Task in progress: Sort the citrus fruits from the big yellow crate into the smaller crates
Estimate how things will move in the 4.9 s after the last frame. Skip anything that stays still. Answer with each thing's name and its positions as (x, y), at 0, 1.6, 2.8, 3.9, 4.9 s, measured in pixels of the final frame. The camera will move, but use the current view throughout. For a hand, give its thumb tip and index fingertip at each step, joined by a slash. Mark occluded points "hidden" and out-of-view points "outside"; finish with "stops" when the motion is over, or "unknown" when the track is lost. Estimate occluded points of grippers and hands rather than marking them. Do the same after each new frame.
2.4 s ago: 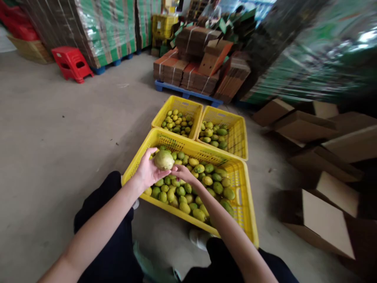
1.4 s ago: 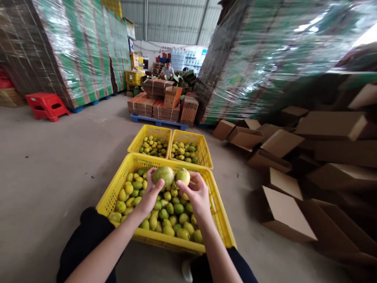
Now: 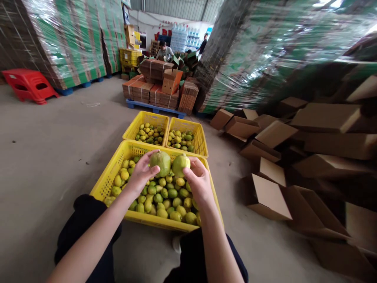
large yellow-green citrus: (160, 164) (166, 165) (183, 168) (180, 170) (171, 172)
small pale yellow citrus: (181, 165) hidden (165, 168) (164, 165) (150, 171)
left hand: (161, 165)/(157, 154) (163, 165)/(170, 159) (172, 181)/(165, 161) (166, 167)/(166, 160) (143, 160)/(148, 158)

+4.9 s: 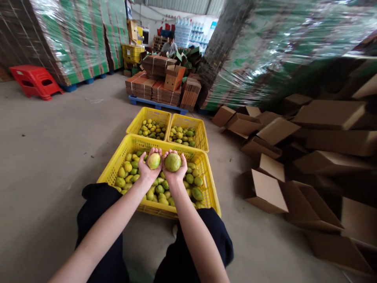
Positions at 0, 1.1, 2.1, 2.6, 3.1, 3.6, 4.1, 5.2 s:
large yellow-green citrus: (173, 163) (173, 164) (189, 196) (164, 237) (189, 136) hidden hidden hidden
right hand: (180, 153)/(176, 152) (182, 151)/(175, 154) (186, 190)/(180, 182) (154, 245)/(149, 238) (195, 144)/(191, 144) (175, 194)/(169, 190) (185, 213)/(182, 200) (165, 187)/(162, 187)

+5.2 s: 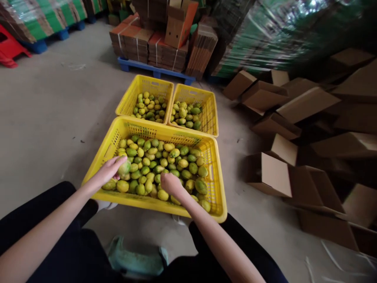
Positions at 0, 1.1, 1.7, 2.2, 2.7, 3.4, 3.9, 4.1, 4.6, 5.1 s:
small green citrus: (124, 167) (157, 177) (162, 163) (157, 162) (156, 169) (166, 161) (159, 159) (157, 157) (157, 163) (158, 160)
large green citrus: hidden hidden (209, 184) (183, 177) (187, 192) (197, 166) (182, 170) (180, 165) (187, 170) (180, 164)
left hand: (129, 159)/(126, 165) (156, 170)/(163, 170) (169, 186)/(164, 149) (161, 181)/(157, 147) (158, 188)/(161, 155) (163, 158)/(168, 151) (166, 155)/(160, 151) (152, 146)/(159, 143) (161, 152)/(167, 150) (154, 144)/(154, 142)
right hand: (164, 186)/(161, 184) (168, 164)/(169, 158) (193, 197)/(228, 176) (164, 182)/(185, 160) (172, 194)/(190, 171) (197, 176)/(203, 160) (189, 162)/(181, 157) (194, 160)/(186, 148) (194, 157)/(185, 155) (199, 151)/(188, 145)

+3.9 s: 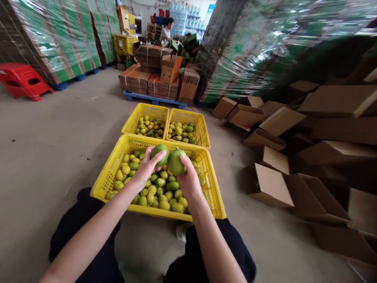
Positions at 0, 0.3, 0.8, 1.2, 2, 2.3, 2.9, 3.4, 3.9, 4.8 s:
small green citrus: (160, 155) (158, 155) (159, 159) (159, 159) (158, 155) (158, 154) (153, 148) (169, 146) (161, 144) (153, 157)
large green citrus: (177, 162) (176, 159) (181, 163) (177, 162) (175, 159) (177, 158) (176, 153) (190, 148) (179, 148) (183, 163)
left hand: (165, 151)/(160, 151) (155, 147)/(160, 145) (162, 149)/(165, 149) (156, 146)/(156, 145) (154, 148)/(159, 145) (155, 143)/(159, 144) (150, 140)/(159, 141) (175, 158)/(167, 135) (158, 144)/(157, 138) (151, 147)/(156, 143)
right hand: (181, 154)/(176, 154) (185, 152)/(179, 148) (185, 151)/(179, 152) (189, 150)/(182, 147) (185, 150)/(179, 151) (185, 150)/(180, 150) (183, 145)/(174, 148) (179, 156)/(196, 140) (180, 156)/(186, 143) (195, 152)/(187, 147)

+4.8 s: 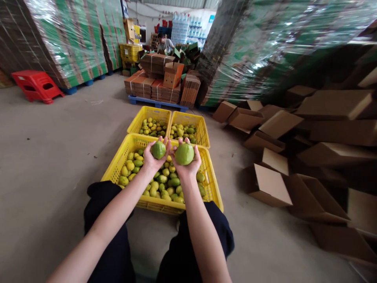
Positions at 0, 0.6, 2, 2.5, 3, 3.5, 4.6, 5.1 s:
small green citrus: (158, 150) (159, 153) (162, 170) hidden hidden hidden hidden hidden
large green citrus: (184, 154) (179, 159) (213, 169) (214, 170) (190, 174) (189, 149) hidden hidden
left hand: (156, 141)/(160, 138) (157, 140)/(160, 140) (163, 163)/(165, 172) (142, 168)/(141, 169) (142, 188)/(141, 190) (143, 185)/(143, 189) (147, 194)/(147, 190) unknown
right hand: (194, 145)/(187, 141) (184, 146)/(182, 148) (217, 159)/(210, 155) (219, 162)/(211, 158) (193, 168)/(188, 167) (195, 148)/(192, 150) (177, 195)/(177, 195) (186, 194)/(183, 196)

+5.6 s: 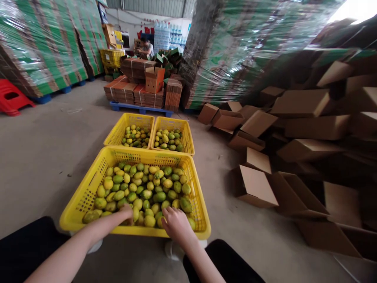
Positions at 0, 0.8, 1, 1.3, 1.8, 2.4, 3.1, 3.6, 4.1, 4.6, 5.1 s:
bright yellow lemon: hidden hidden hidden hidden hidden (137, 190) (141, 185) (134, 186) (100, 173) (104, 166) (129, 178)
mottled green citrus: hidden hidden hidden hidden hidden hidden (156, 179) (156, 179) (154, 175) (153, 169) (150, 178)
right hand: (165, 217)/(163, 218) (165, 222)/(165, 220) (164, 223)/(164, 221) (161, 227)/(162, 221) (162, 229)/(162, 222) (163, 233)/(164, 223) (161, 231)/(162, 223) (158, 234)/(160, 225) (160, 181)/(154, 173) (150, 173)/(154, 172) (140, 188)/(150, 174)

